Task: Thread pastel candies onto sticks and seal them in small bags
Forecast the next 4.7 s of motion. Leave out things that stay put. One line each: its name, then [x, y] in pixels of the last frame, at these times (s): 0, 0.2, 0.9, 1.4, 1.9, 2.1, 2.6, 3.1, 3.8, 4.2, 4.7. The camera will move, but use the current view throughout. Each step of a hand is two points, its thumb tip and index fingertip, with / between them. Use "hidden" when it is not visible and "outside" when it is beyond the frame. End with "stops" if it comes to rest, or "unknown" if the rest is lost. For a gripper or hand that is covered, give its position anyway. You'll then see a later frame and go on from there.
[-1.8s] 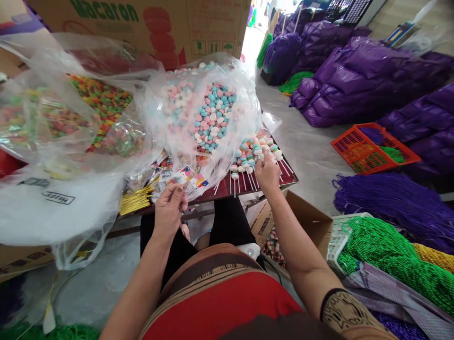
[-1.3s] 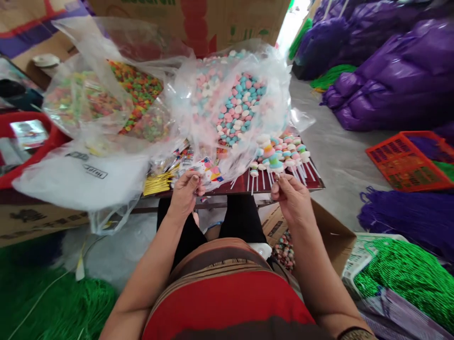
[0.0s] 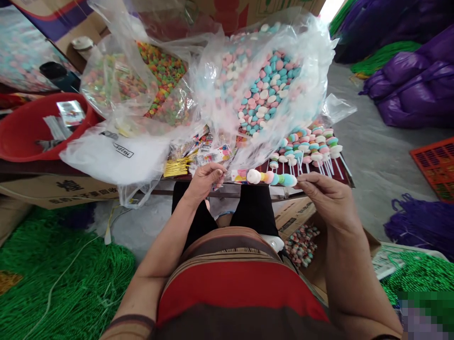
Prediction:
pastel candy skewer: [272, 178] [272, 179] [276, 178] [268, 179] [272, 179] [272, 177] [271, 179] [280, 159] [256, 155] [274, 147] [273, 167]
small clear printed bag: [231, 176] [231, 176] [234, 173] [234, 176] [236, 175] [236, 177] [238, 174] [243, 175] [255, 192] [246, 184] [222, 170]
left hand: [222, 171]/[222, 173] [220, 170]/[222, 173] [224, 169]/[223, 171] [223, 170]/[223, 171] [227, 171]/[227, 172] [228, 173]/[229, 173] [231, 168]/[230, 169] [232, 172]/[232, 172] [247, 188]/[247, 186] [236, 177]/[234, 179] [211, 168]/[212, 172]
right hand: [298, 181]/[294, 181] [294, 181]/[291, 180] [302, 179]/[301, 179] [287, 181]/[288, 181] [300, 178]/[297, 180] [297, 179]/[296, 179] [297, 181]/[295, 183] [295, 175]/[291, 177] [253, 190]/[250, 185] [256, 183]/[255, 181] [292, 186]/[286, 185]

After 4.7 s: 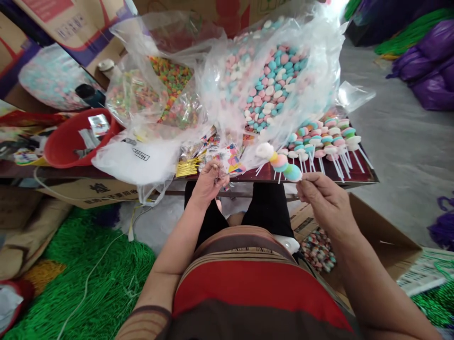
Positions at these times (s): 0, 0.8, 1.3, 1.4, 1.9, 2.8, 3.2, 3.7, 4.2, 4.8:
pastel candy skewer: [279, 162] [279, 171] [278, 171] [280, 169] [281, 170] [281, 172] [281, 170] [280, 170] [291, 139] [262, 143]
small clear printed bag: [228, 167] [240, 174] [241, 172] [241, 171] [241, 172] [244, 172] [244, 172] [243, 169] [249, 170] [254, 174]
left hand: [216, 166]/[219, 170] [228, 172]/[228, 172] [228, 170]/[230, 172] [232, 169]/[231, 171] [233, 162]/[234, 171] [237, 165]/[235, 177] [238, 167]/[236, 176] [236, 163]/[233, 173] [238, 174]/[239, 171] [244, 179]/[248, 173]
right hand: [300, 181]/[294, 180] [308, 173]/[307, 175] [303, 176]/[304, 175] [304, 175]/[305, 174] [304, 175]/[305, 174] [304, 176]/[305, 174] [303, 176]/[304, 174] [304, 176]/[304, 175] [300, 169]/[295, 170] [280, 168]/[275, 172]

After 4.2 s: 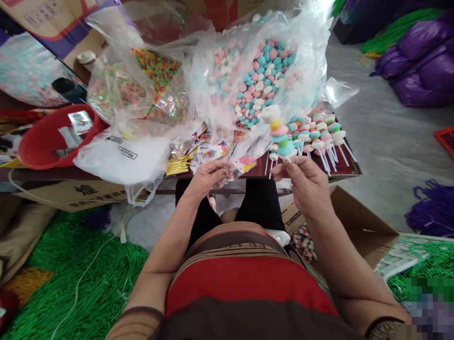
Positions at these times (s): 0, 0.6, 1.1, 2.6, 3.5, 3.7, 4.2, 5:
pastel candy skewer: [279, 134] [251, 139] [234, 158] [261, 167] [261, 174] [261, 169] [254, 172] [236, 168]
small clear printed bag: [239, 166] [245, 171] [241, 174] [225, 168] [229, 174] [231, 171] [223, 170] [218, 136]
left hand: [228, 171]/[230, 168] [235, 176]/[239, 169] [236, 175]/[239, 168] [215, 166]/[221, 168] [221, 171]/[229, 171] [224, 172]/[231, 170] [193, 150]/[230, 165] [214, 173]/[225, 140]
right hand: [288, 163]/[284, 165] [269, 164]/[265, 167] [253, 173]/[252, 177] [290, 170]/[287, 172] [291, 171]/[288, 174] [288, 171]/[286, 172] [279, 179]/[276, 182] [246, 189]/[240, 190]

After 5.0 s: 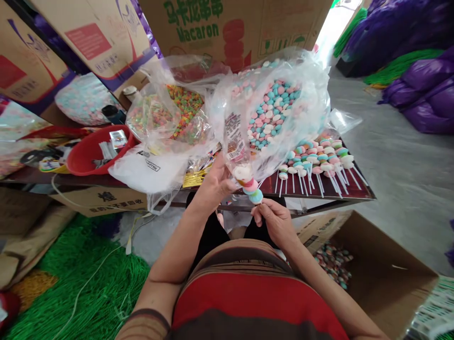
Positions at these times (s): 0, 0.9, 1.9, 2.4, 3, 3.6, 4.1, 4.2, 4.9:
pastel candy skewer: [248, 183] [235, 182] [236, 162] [250, 159] [247, 161] [268, 180] [254, 179] [248, 175] [186, 164]
small clear printed bag: [238, 156] [227, 173] [233, 157] [249, 155] [248, 157] [271, 175] [257, 176] [252, 172] [186, 161]
left hand: [235, 184]/[242, 159] [222, 159]/[232, 155] [247, 183]/[247, 192] [249, 188]/[247, 185] [255, 182]/[252, 193] [267, 202]/[266, 208] [246, 192]/[250, 201] [239, 188]/[241, 195] [189, 170]/[193, 176]
right hand: [258, 204]/[251, 204] [252, 203]/[248, 205] [255, 197]/[250, 204] [250, 199]/[249, 209] [242, 204]/[243, 214] [253, 188]/[254, 182] [245, 184]/[248, 176] [237, 178]/[242, 173] [209, 169]/[209, 171]

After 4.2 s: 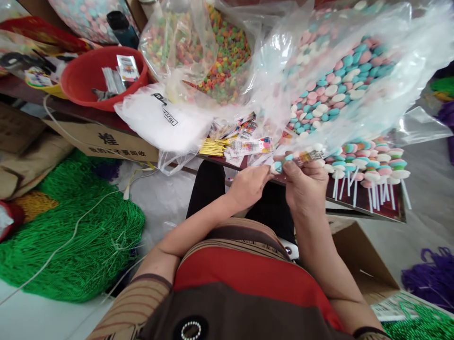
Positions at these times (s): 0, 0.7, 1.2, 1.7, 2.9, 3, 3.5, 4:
pastel candy skewer: [292, 161] [208, 126] [208, 126] [208, 124] [207, 126] [203, 122] [239, 125] [242, 125]
small clear printed bag: [300, 158] [208, 122] [208, 122] [208, 121] [207, 122] [203, 117] [241, 121] [243, 121]
gold twist tie: hidden hidden hidden [235, 138] [241, 125] [241, 120] [235, 143] [238, 141]
left hand: [275, 173]/[268, 180] [208, 135]/[212, 143] [208, 134]/[212, 142] [209, 133]/[212, 140] [208, 133]/[210, 142] [207, 132]/[210, 144] [237, 139]/[230, 152] [234, 136]/[238, 150]
right hand: [283, 160]/[286, 156] [231, 139]/[228, 142] [232, 146]/[230, 142] [240, 139]/[237, 142] [239, 122]/[239, 127] [239, 121]/[240, 127] [238, 140]/[233, 143] [246, 143]/[243, 147]

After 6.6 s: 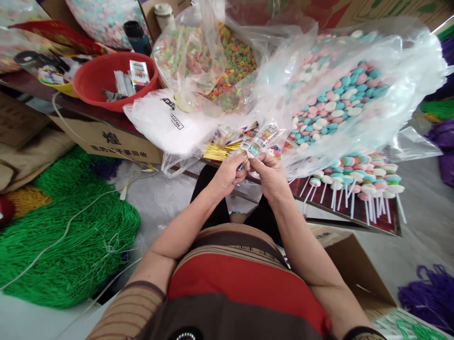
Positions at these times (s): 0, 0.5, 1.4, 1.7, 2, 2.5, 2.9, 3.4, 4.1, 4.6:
pastel candy skewer: [260, 143] [269, 150] [247, 164] [244, 149] [257, 162] [264, 188] [336, 222] hidden hidden hidden
small clear printed bag: [263, 139] [273, 147] [246, 162] [242, 145] [257, 162] [265, 190] [334, 223] hidden hidden hidden
gold twist tie: [248, 160] [254, 167] [252, 168] [252, 168] hidden hidden hidden hidden hidden hidden
left hand: [248, 149]/[244, 167] [255, 157]/[249, 176] [219, 128]/[262, 154] [215, 127]/[257, 154] [248, 146]/[259, 187] [260, 170]/[247, 198] [277, 205]/[280, 206] [278, 182]/[279, 181] [258, 146]/[257, 147] [269, 137]/[266, 141]
right hand: [248, 155]/[252, 166] [254, 164]/[252, 166] [261, 155]/[260, 162] [254, 165]/[257, 170] [267, 158]/[263, 166] [265, 161]/[262, 170] [348, 216]/[333, 217] [339, 240]/[331, 233] [297, 222]/[288, 217] [301, 169]/[296, 162]

